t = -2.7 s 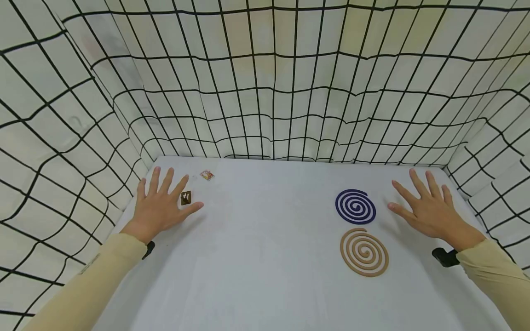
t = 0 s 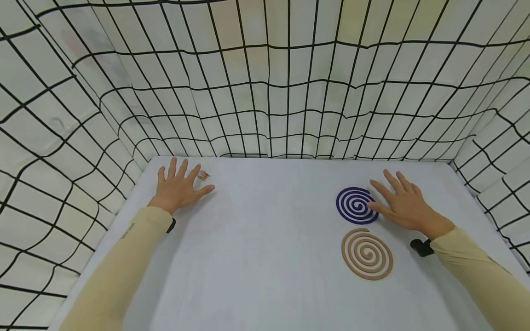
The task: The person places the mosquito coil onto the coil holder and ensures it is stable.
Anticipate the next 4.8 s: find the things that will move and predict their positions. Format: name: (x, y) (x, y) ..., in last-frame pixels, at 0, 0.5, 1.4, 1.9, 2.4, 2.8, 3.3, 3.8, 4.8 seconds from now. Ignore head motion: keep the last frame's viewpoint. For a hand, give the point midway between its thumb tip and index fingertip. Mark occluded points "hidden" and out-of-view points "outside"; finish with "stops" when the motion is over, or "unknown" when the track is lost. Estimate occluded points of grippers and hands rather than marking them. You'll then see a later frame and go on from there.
small shiny copper coil holder: (204, 175) (204, 175) (205, 178) (207, 180) (208, 182) (210, 185) (212, 188) (214, 190) (221, 191)
left hand: (197, 175) (199, 177) (201, 182) (200, 183) (200, 187) (202, 190) (202, 194) (203, 197) (210, 199)
right hand: (358, 193) (354, 198) (352, 205) (352, 205) (353, 204) (355, 202) stops

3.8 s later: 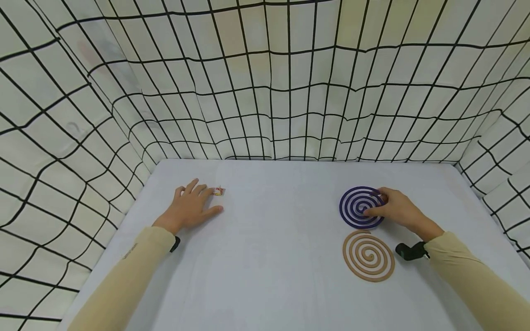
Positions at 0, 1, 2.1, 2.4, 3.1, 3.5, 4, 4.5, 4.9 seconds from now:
purple mosquito coil: (363, 207) (362, 208) (356, 199) (353, 198) (347, 193) (343, 189) (338, 188) (330, 185) (321, 184)
small shiny copper coil holder: (219, 191) (225, 192) (237, 191) (239, 192) (244, 191) hidden hidden hidden (261, 191)
left hand: (208, 198) (215, 199) (227, 199) (229, 199) (234, 198) unknown
right hand: (359, 200) (357, 199) (351, 191) (347, 193) (341, 188) (336, 184) (331, 183) (322, 180) (316, 178)

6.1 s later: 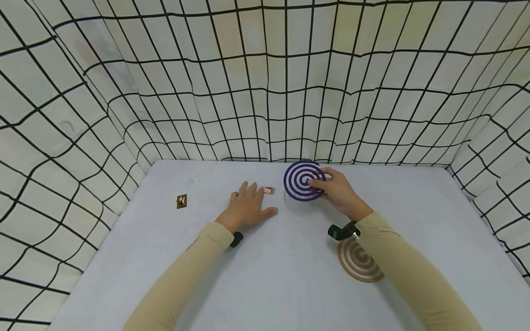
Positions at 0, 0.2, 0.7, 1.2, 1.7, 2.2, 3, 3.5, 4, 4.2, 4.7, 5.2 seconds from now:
purple mosquito coil: (305, 180) (304, 180) (300, 179) (295, 179) (292, 180) (289, 181) (285, 185) stops
small shiny copper coil holder: (268, 190) (270, 190) (274, 190) (278, 190) (279, 191) hidden hidden hidden hidden hidden hidden hidden
right hand: (300, 176) (299, 176) (295, 174) (290, 175) (287, 176) (284, 178) (279, 181) stops

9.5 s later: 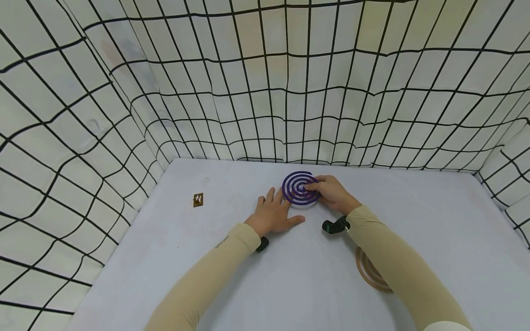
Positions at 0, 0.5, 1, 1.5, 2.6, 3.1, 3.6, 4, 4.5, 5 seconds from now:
left hand: (287, 204) (287, 204) (286, 204) (281, 206) (259, 201) (244, 195) (232, 190) (220, 190) (207, 190) (195, 188)
right hand: (295, 184) (298, 184) (304, 186) (309, 189) (324, 195) (332, 199) (344, 204) (354, 211) (369, 220) (377, 231)

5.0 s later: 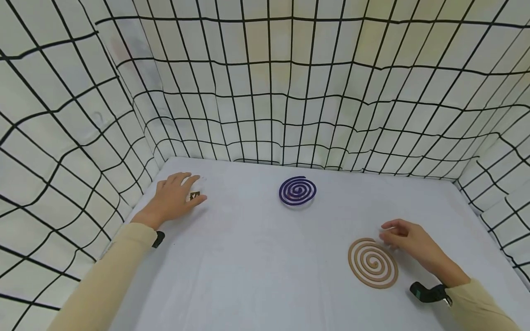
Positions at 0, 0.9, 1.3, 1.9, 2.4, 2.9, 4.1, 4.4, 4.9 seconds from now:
small dark brass coil holder: (195, 197) (195, 197) (195, 198) (195, 200) (195, 204) (197, 204) (199, 205) (199, 206) (203, 209)
left hand: (194, 186) (187, 194) (189, 198) (187, 201) (187, 205) (184, 209) (186, 212) (187, 214) (192, 217)
right hand: (368, 231) (371, 245) (371, 249) (372, 253) (370, 254) (370, 252) (368, 255) (367, 256) (364, 251)

